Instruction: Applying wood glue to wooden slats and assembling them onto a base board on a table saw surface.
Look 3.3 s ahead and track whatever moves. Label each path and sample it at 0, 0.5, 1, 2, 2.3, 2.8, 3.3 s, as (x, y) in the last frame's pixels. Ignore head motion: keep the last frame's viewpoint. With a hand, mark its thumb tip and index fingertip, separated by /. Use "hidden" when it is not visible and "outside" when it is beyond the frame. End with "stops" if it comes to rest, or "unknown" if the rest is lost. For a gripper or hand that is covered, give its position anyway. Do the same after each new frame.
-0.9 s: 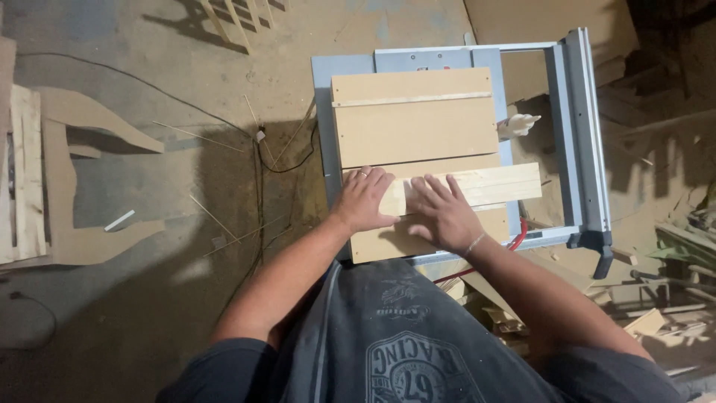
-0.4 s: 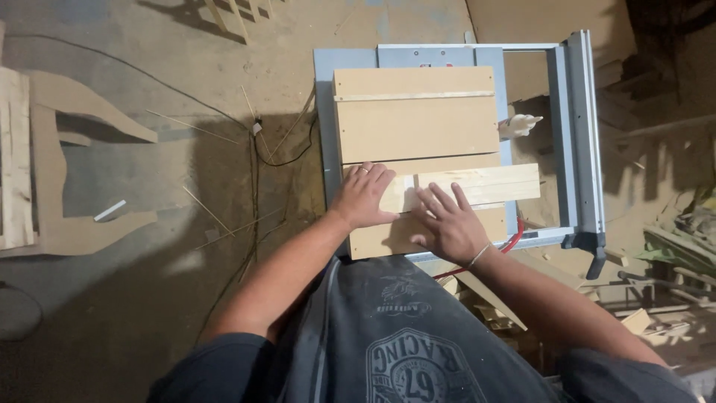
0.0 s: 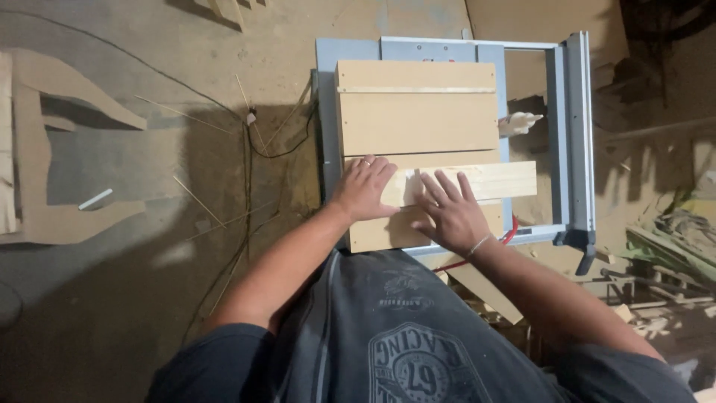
right hand: (413, 231)/(416, 201) (409, 213)/(413, 175) (413, 219)/(416, 197) (444, 185)/(429, 177) (421, 177)/(418, 177) (414, 170)/(417, 179) (414, 185)/(418, 187)

